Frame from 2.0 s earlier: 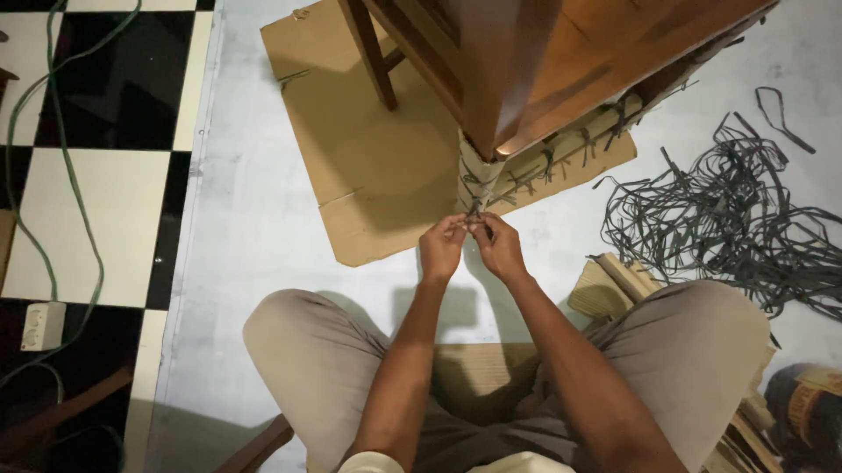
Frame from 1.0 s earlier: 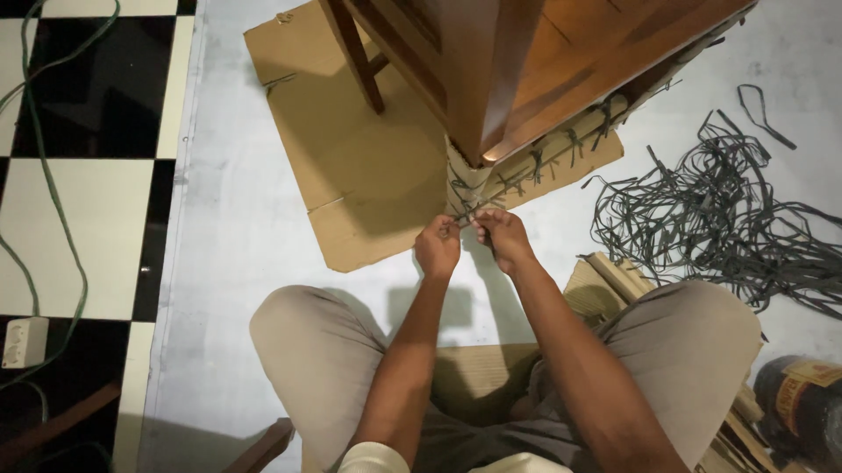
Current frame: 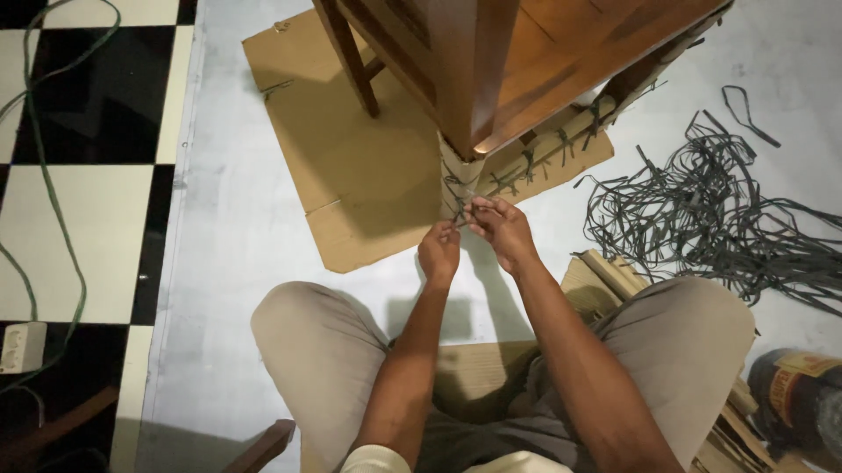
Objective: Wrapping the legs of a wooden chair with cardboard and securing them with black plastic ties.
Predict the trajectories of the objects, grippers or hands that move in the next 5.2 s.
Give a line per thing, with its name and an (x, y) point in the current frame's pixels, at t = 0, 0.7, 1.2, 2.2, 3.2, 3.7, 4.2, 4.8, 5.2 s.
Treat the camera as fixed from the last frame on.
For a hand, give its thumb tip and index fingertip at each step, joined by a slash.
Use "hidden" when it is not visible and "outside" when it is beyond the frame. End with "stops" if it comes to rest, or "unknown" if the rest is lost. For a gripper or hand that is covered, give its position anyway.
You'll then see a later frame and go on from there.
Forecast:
black plastic tie: hidden hidden hidden hidden (605, 227) (513, 247) (504, 265) (503, 253) (521, 222)
left hand: (454, 232)/(454, 226) (459, 239)/(453, 225) (460, 239)/(453, 225) (506, 258)/(507, 249) (517, 256)/(517, 249) (525, 255)/(521, 253) (495, 227)/(492, 224) (470, 229)/(463, 229) (467, 224)/(448, 222)
right hand: (481, 213)/(477, 202) (471, 213)/(478, 206) (474, 214)/(476, 202) (558, 245)/(555, 235) (612, 236)/(611, 227) (524, 273)/(525, 265) (518, 288)/(516, 287) (520, 270)/(516, 268) (526, 237)/(523, 235)

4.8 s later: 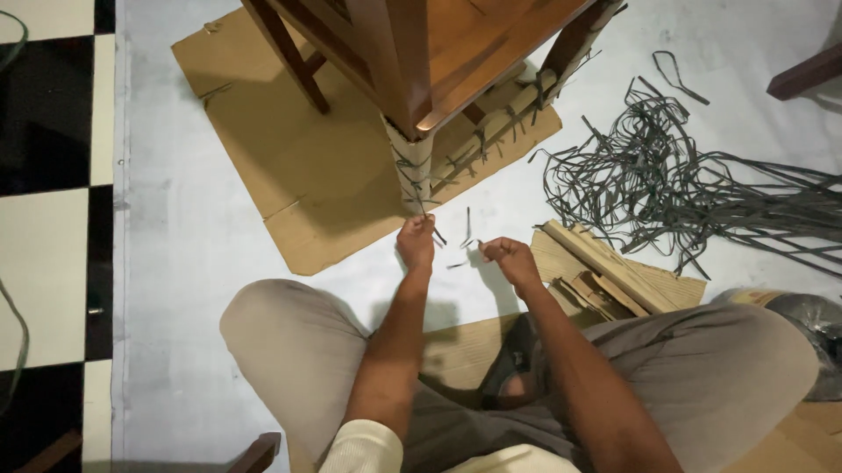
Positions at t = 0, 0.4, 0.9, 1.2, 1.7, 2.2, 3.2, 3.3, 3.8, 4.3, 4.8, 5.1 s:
black plastic tie: (467, 236) (481, 204) (467, 186) (448, 195) (436, 207) (439, 206) (431, 225) (432, 226) (433, 229) (436, 227) (435, 217) (432, 214)
left hand: (434, 217)/(427, 218) (430, 213)/(411, 213) (433, 205)/(406, 187) (443, 204)/(427, 176) (427, 217)/(420, 186) (434, 209)/(409, 198) (431, 220)/(431, 220) (432, 222)/(431, 221) (437, 226)/(437, 227) (435, 231)/(436, 230) (433, 239)/(436, 230) (427, 225)/(427, 223)
right hand: (486, 251)/(482, 249) (487, 218)/(485, 217) (472, 192)/(468, 190) (457, 192)/(448, 185) (442, 198)/(433, 196) (453, 205)/(450, 200) (434, 235)/(428, 233) (436, 237)/(429, 236) (436, 246)/(429, 247) (439, 219)/(437, 216) stops

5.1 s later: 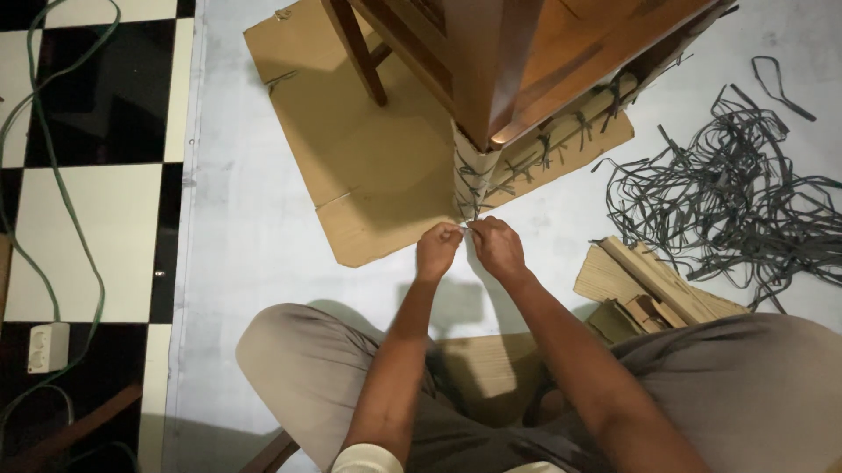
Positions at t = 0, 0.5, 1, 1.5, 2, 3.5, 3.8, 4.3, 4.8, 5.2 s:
left hand: (461, 234)/(461, 232) (456, 218)/(459, 218) (464, 232)/(464, 220) (453, 224)/(449, 231) (441, 211)/(440, 220) (462, 219)/(459, 222) stops
right hand: (475, 233)/(471, 229) (472, 227)/(469, 226) (474, 225)/(469, 222) (483, 221)/(483, 221) (491, 211)/(493, 214) (468, 227)/(467, 221) (471, 224)/(470, 220) (473, 218)/(473, 213) (470, 225)/(469, 217) (471, 225)/(471, 217)

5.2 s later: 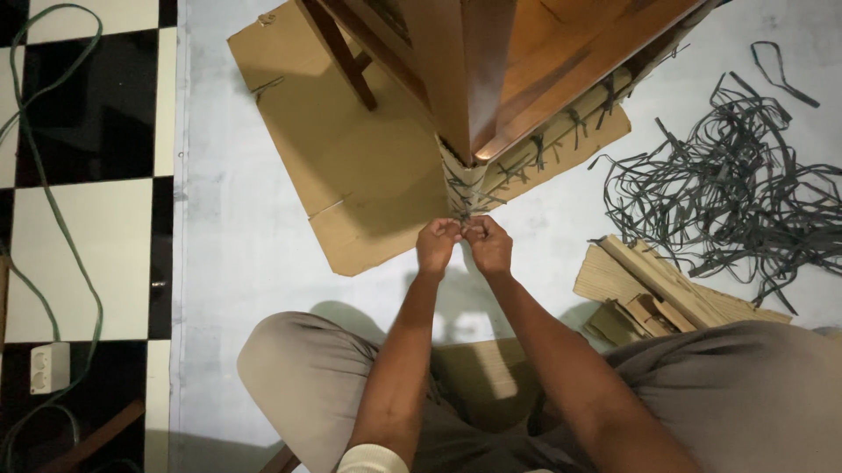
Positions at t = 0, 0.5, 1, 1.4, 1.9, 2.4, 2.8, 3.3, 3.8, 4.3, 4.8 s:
left hand: (457, 227)/(456, 222) (457, 227)/(455, 221) (453, 224)/(451, 219) (450, 218)/(445, 219) (433, 215)/(433, 217) (445, 216)/(432, 214) (464, 220)/(449, 218) (511, 248)/(504, 248) (550, 295)/(546, 293) stops
right hand: (465, 230)/(465, 222) (463, 231)/(463, 223) (463, 230)/(459, 223) (467, 229)/(464, 225) (483, 220)/(481, 225) (491, 218)/(486, 217) (495, 217)/(498, 201) (568, 254)/(567, 244) (634, 279)/(639, 271) (654, 271)/(661, 253) (644, 267)/(645, 254)

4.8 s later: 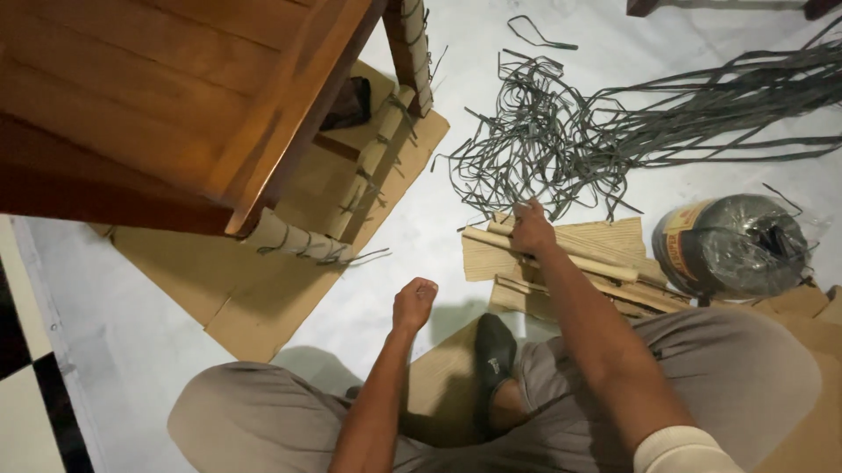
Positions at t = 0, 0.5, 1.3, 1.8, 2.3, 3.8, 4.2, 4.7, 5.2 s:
black plastic tie: hidden (524, 191) (398, 251) (365, 287) (386, 266) (390, 200) (368, 228) (388, 224) (366, 241)
left hand: (435, 290)/(436, 288) (429, 291)/(431, 289) (396, 252)/(397, 246) (344, 287)/(345, 286) (343, 261)/(339, 260) (323, 256)/(311, 261) (330, 264)/(318, 261) (309, 279)/(304, 271) (315, 252)/(307, 242)
right hand: (516, 223)/(515, 212) (515, 216)/(516, 200) (417, 252)/(405, 250) (383, 286)/(390, 287) (398, 265)/(408, 271) (390, 189)/(400, 188) (378, 222)/(382, 223) (389, 209)/(386, 209) (352, 218)/(353, 217)

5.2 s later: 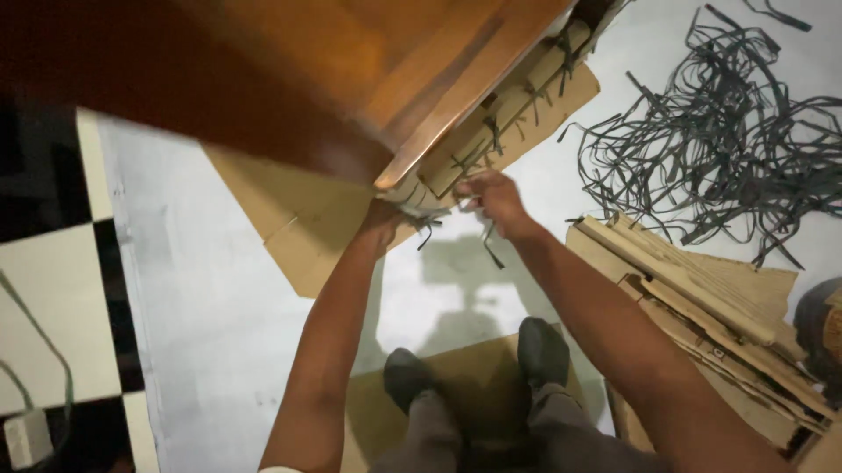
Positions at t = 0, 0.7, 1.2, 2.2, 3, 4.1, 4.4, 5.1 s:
black plastic tie: (480, 210) (444, 206) (439, 223) (437, 237) (436, 233) (437, 227) (436, 226) (431, 221)
left hand: (428, 208)/(420, 194) (399, 220)/(402, 218) (422, 234)/(420, 232) (440, 237)/(436, 233) (437, 249)/(436, 238) (432, 230)/(433, 228) (432, 238)/(431, 228) (405, 221)/(405, 225)
right hand: (474, 181)/(474, 179) (473, 207)/(471, 207) (465, 241)/(461, 239) (443, 245)/(439, 242) (439, 236)/(437, 233) (441, 230)/(443, 231) (436, 231)/(437, 231) (452, 216)/(460, 223)

